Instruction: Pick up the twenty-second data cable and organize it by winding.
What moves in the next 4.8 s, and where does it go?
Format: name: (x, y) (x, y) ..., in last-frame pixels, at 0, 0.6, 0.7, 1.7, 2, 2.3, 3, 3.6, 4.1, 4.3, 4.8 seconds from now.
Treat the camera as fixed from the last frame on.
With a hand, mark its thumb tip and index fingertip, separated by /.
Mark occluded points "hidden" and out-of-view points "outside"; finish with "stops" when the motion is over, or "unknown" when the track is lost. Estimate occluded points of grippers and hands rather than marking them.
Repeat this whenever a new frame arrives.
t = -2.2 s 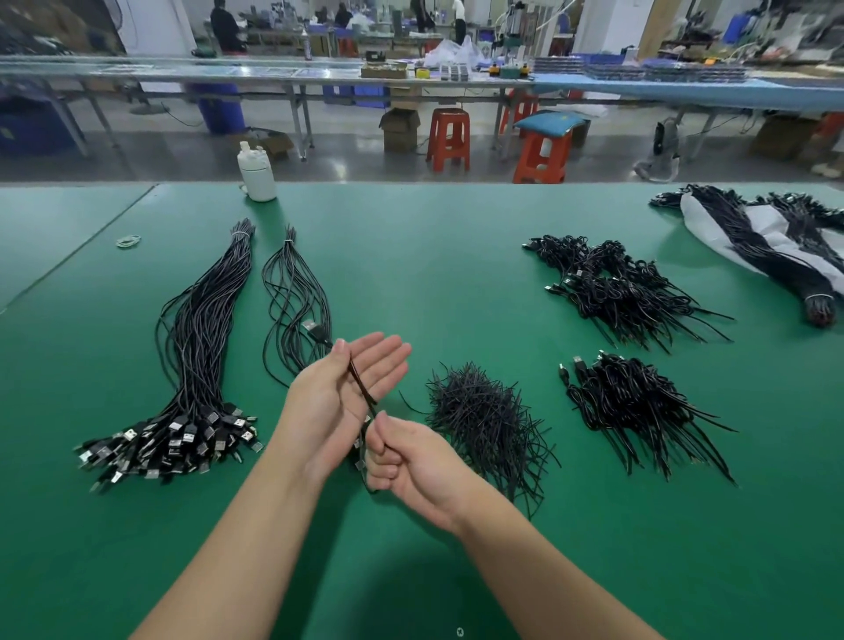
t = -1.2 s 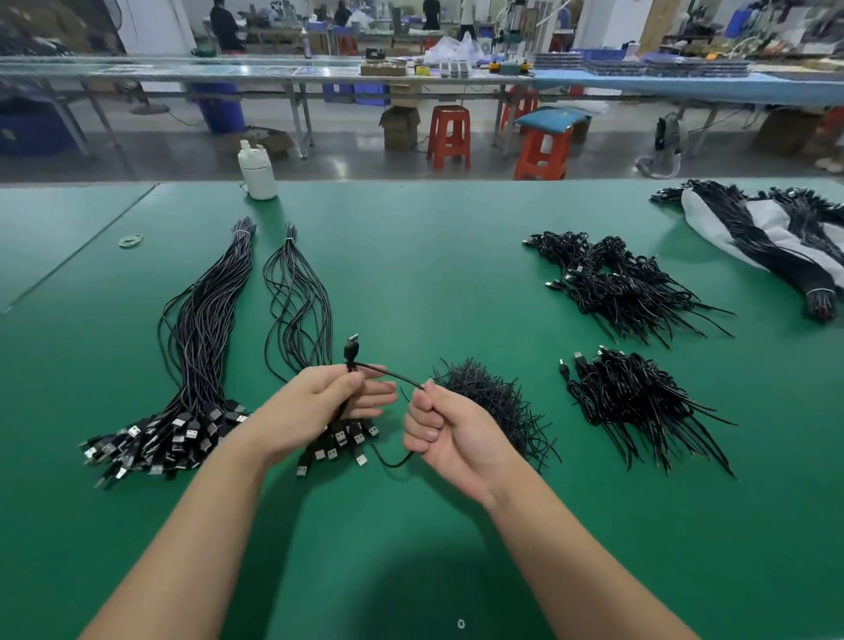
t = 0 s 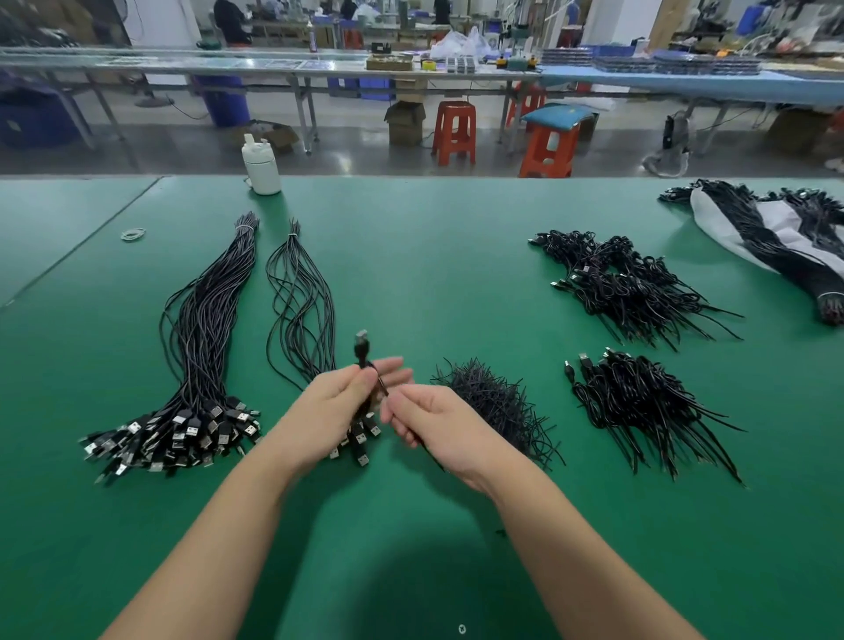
black USB data cable: (381, 389) (389, 401) (391, 403) (427, 422) (427, 420) (433, 403) (438, 402) (485, 400) (498, 411) (495, 416) (486, 404)
black twist tie: hidden hidden hidden hidden hidden hidden hidden hidden (448, 458) (447, 460) (431, 422)
left hand: (376, 371)/(403, 369) (392, 359)/(416, 372) (400, 367)/(428, 379) (433, 393)/(446, 432) (421, 388)/(438, 423) (424, 376)/(420, 419) (442, 387)/(436, 398) (447, 397)/(448, 392) (443, 447)/(440, 451) (424, 450)/(435, 449) (420, 419)/(432, 419)
right hand: (389, 397)/(384, 425) (375, 426)/(375, 400) (380, 429)/(378, 408) (408, 438)/(419, 429) (424, 422)/(426, 408) (430, 405)/(434, 396) (433, 405)/(410, 398) (486, 389)/(481, 413) (501, 407)/(497, 429) (499, 408)/(494, 432) (485, 397)/(481, 406)

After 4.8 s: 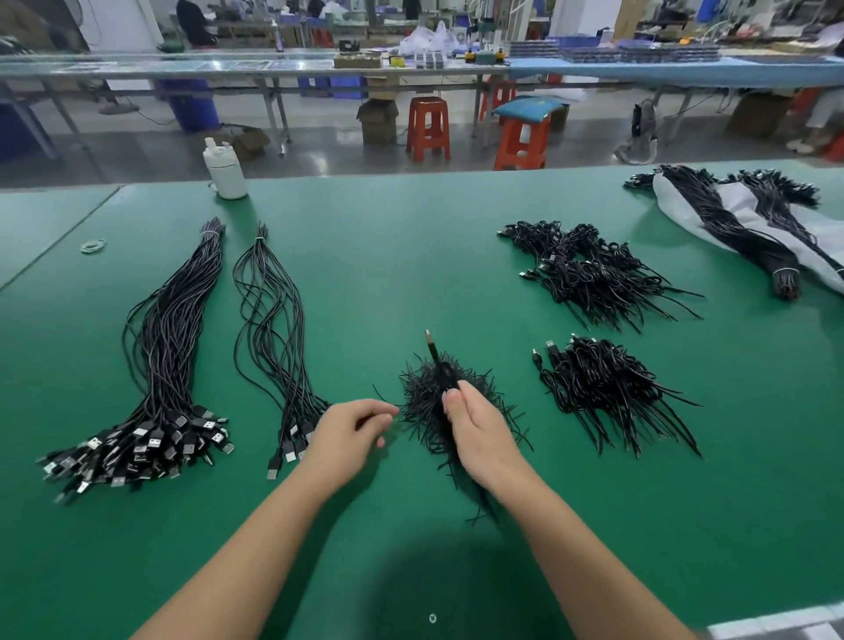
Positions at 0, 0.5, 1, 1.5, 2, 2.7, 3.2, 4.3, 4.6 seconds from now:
black USB data cable: (448, 396) (411, 409) (422, 405) (404, 425) (393, 443) (399, 447) (399, 430) (401, 397) (416, 413)
black twist tie: (397, 417) (399, 409) (414, 408) (399, 422) (396, 436) (400, 443) (395, 425) (397, 403) (408, 407)
left hand: (386, 415)/(398, 415) (397, 405)/(412, 411) (397, 412)/(398, 415) (396, 405)/(402, 412) (398, 428)/(394, 436) (400, 436)/(398, 444) (390, 427)/(389, 432) (391, 402)/(385, 407) (398, 406)/(395, 410)
right hand: (447, 388)/(443, 398) (411, 408)/(401, 427) (424, 401)/(425, 426) (408, 424)/(396, 445) (397, 443)/(402, 440) (396, 448)/(411, 448) (407, 424)/(399, 405) (399, 399)/(398, 397) (409, 391)/(408, 391)

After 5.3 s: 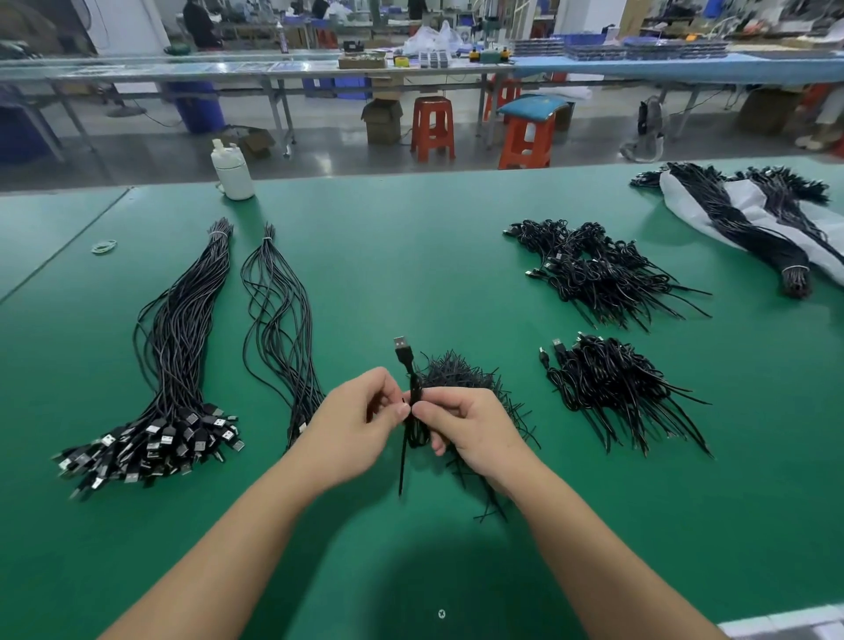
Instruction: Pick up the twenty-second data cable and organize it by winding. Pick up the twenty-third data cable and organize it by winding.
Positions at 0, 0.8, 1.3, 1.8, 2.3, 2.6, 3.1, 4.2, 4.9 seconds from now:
black USB data cable: (415, 410) (520, 390) (578, 368) (579, 372) (579, 372) hidden hidden hidden hidden
black USB data cable: hidden hidden hidden hidden hidden hidden hidden (281, 359) (337, 373)
black USB data cable: hidden hidden hidden hidden (315, 352) (330, 355) (333, 361) (307, 361) (307, 361)
black twist tie: (411, 408) (520, 389) hidden hidden hidden hidden hidden hidden hidden
left hand: (403, 402)/(396, 411) (356, 432)/(356, 408) (338, 441)/(337, 427) (345, 435)/(335, 423) (338, 456)/(345, 422) (359, 438)/(381, 412) (394, 440)/(392, 423) (285, 382)/(280, 385) (395, 439)/(383, 460)
right hand: (414, 408)/(403, 402) (508, 380)/(508, 382) (563, 368)/(578, 367) (540, 393)/(533, 397) (536, 395)/(530, 403) (536, 395)/(529, 404) (535, 396)/(529, 404) (533, 396)/(527, 404) (537, 396)/(527, 397)

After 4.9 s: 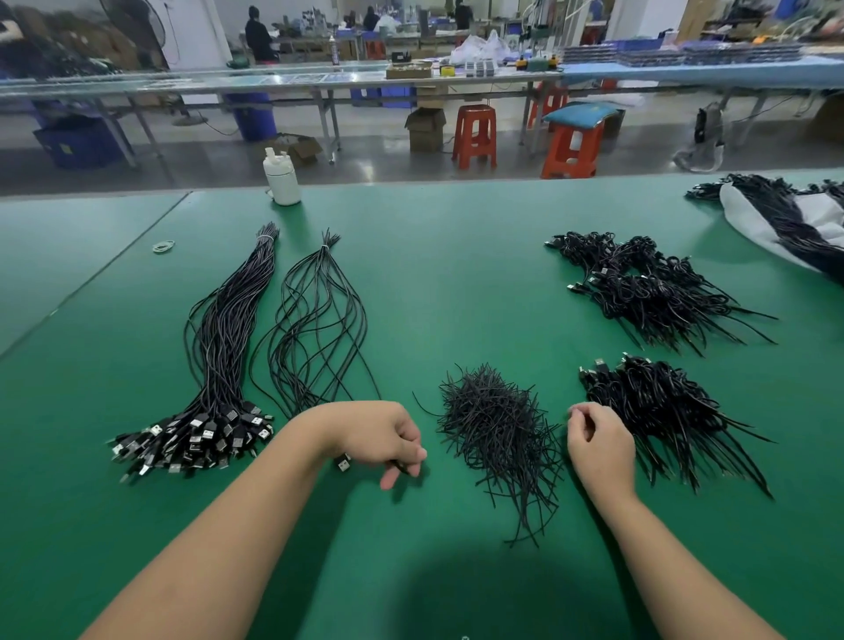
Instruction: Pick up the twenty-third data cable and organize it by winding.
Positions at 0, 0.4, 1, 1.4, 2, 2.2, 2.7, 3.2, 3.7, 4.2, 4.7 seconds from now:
black USB data cable: (372, 383) (401, 380) (418, 369) (403, 387) (363, 390) (389, 417) (367, 405) (382, 436) (363, 403) (405, 396) (398, 410)
left hand: (426, 454)/(413, 475) (408, 347)/(410, 361) (373, 328)/(422, 345) (406, 355)/(443, 370) (333, 304)/(365, 306) (386, 417)/(392, 470) (344, 344)/(384, 344) (386, 432)/(386, 473) (343, 328)/(366, 345) (389, 379)/(415, 387) (399, 367)/(417, 383)
right hand: (576, 419)/(566, 419) (422, 384)/(401, 413) (421, 376)/(408, 405) (409, 389)/(397, 418) (394, 414)/(392, 444) (405, 398)/(405, 428) (388, 423)/(389, 451) (383, 424)/(390, 449) (421, 394)/(421, 427) (414, 395)/(413, 424) (407, 436)/(402, 448)

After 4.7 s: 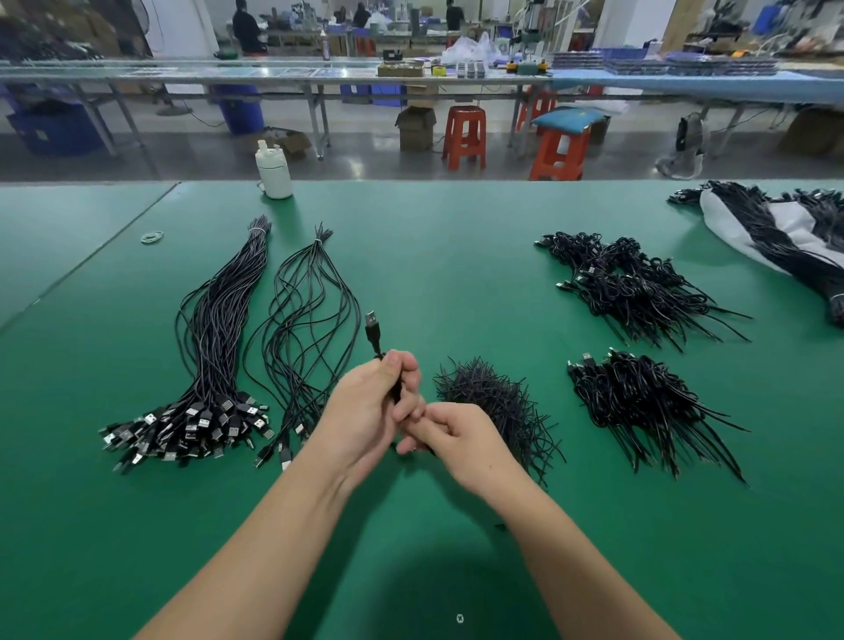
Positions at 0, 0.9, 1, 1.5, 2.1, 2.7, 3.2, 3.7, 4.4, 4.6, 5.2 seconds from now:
black USB data cable: (398, 396) (428, 407) (426, 409) (443, 405) (474, 398) (440, 406) (455, 404) (434, 420) (435, 419) (437, 419) (452, 420)
black twist tie: hidden hidden hidden hidden (416, 416) (445, 398) (455, 400) (436, 415) (437, 416) (437, 415) (446, 414)
left hand: (400, 353)/(418, 370) (444, 409)/(431, 405) (440, 408)/(422, 411) (427, 402)/(430, 386) (401, 403)/(399, 405) (427, 400)/(427, 418) (429, 410)/(437, 414) (435, 401)/(440, 409) (434, 418)/(438, 415) stops
right hand: (406, 421)/(401, 433) (440, 419)/(428, 422) (437, 424)/(425, 428) (438, 408)/(444, 429) (473, 399)/(471, 422) (439, 408)/(435, 422) (450, 404)/(454, 428) (423, 428)/(433, 439) (433, 424)/(440, 436) (436, 423)/(443, 437) (447, 413)/(434, 418)

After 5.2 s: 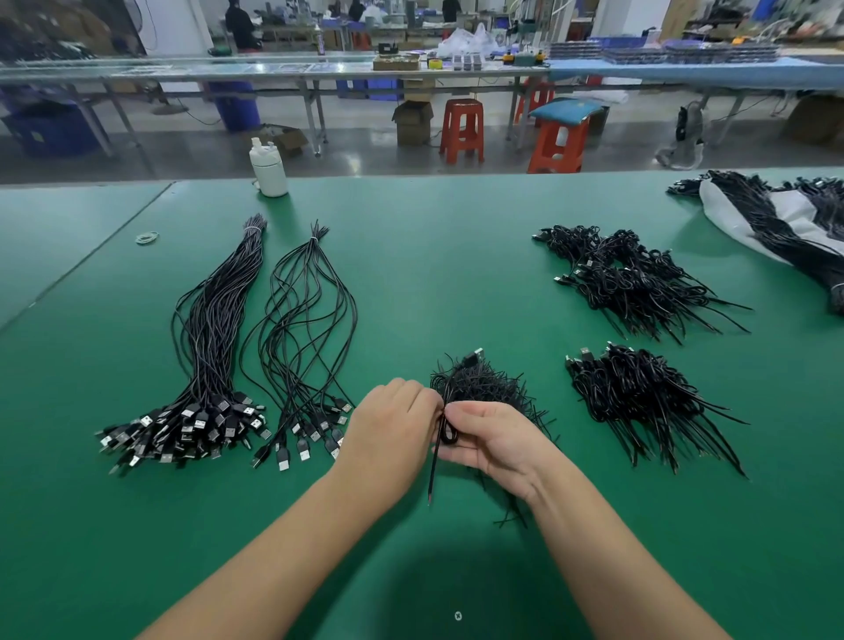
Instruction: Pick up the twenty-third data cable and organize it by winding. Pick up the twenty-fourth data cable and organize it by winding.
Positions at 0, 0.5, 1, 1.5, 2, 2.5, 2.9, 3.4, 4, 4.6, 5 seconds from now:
black USB data cable: (447, 418) (448, 412) (439, 421) (434, 390) (435, 389) (438, 406) (431, 398) (451, 399) (602, 366) (608, 374) (609, 374)
black twist tie: (442, 412) (439, 412) (434, 401) (430, 391) (430, 392) (427, 393) (426, 398) (450, 394) (599, 364) hidden hidden
left hand: (425, 417)/(428, 414) (427, 411)/(426, 410) (409, 413)/(422, 410) (417, 394)/(417, 397) (420, 386)/(418, 394) (411, 395)/(415, 400) (410, 396)/(410, 405) (415, 405)/(432, 409) (366, 415)/(363, 402) (362, 419)/(361, 403) (354, 432)/(365, 408)
right hand: (442, 411)/(430, 416) (447, 406)/(440, 389) (437, 395)/(431, 396) (432, 381)/(424, 400) (433, 388)/(434, 386) (441, 395)/(423, 383) (431, 397)/(431, 404) (451, 393)/(446, 421) (595, 364)/(607, 388) (602, 382)/(627, 387) (543, 386)/(551, 404)

